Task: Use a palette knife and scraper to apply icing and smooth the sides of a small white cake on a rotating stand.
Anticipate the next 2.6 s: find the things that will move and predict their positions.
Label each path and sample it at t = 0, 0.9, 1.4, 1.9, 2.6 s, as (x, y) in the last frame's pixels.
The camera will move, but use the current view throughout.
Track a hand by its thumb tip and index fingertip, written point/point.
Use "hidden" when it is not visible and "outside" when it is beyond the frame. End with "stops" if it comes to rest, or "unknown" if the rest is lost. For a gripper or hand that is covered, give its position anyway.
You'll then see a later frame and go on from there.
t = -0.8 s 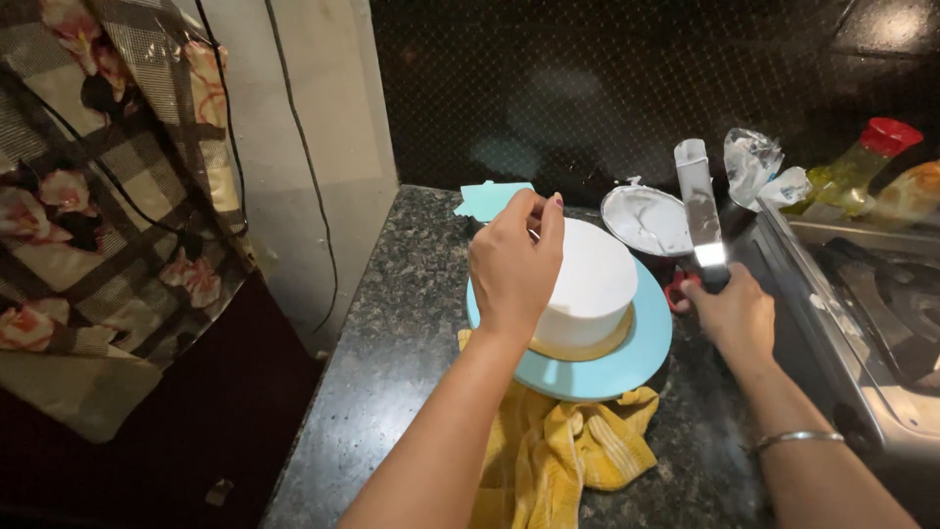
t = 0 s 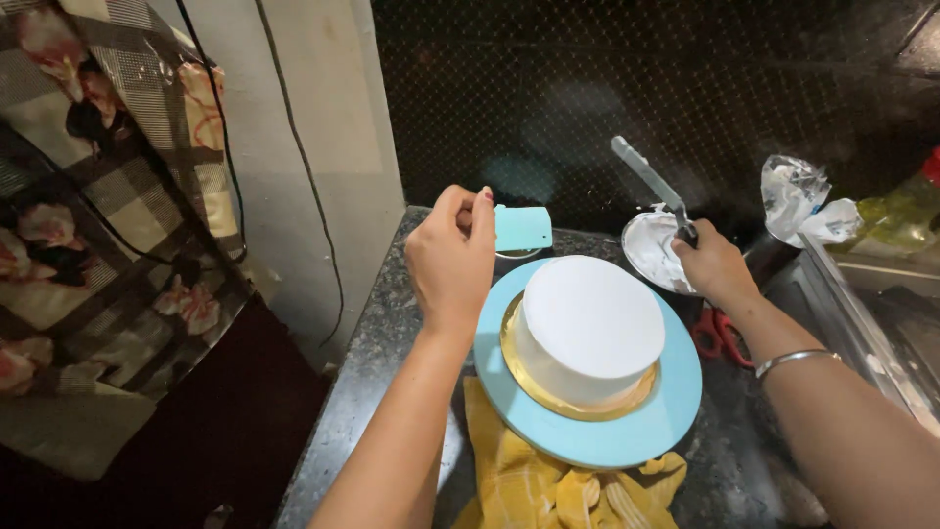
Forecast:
metal palette knife with black handle: (658, 187) (613, 225) (610, 223) (610, 227) (626, 226)
left hand: (487, 193)/(482, 214) (527, 181)/(520, 199) (528, 183)/(520, 204) (523, 188)/(515, 208) (530, 187)/(521, 205)
right hand: (673, 243)/(688, 234) (652, 259)/(660, 231) (656, 258)/(655, 234) (653, 260)/(658, 238) (669, 261)/(677, 233)

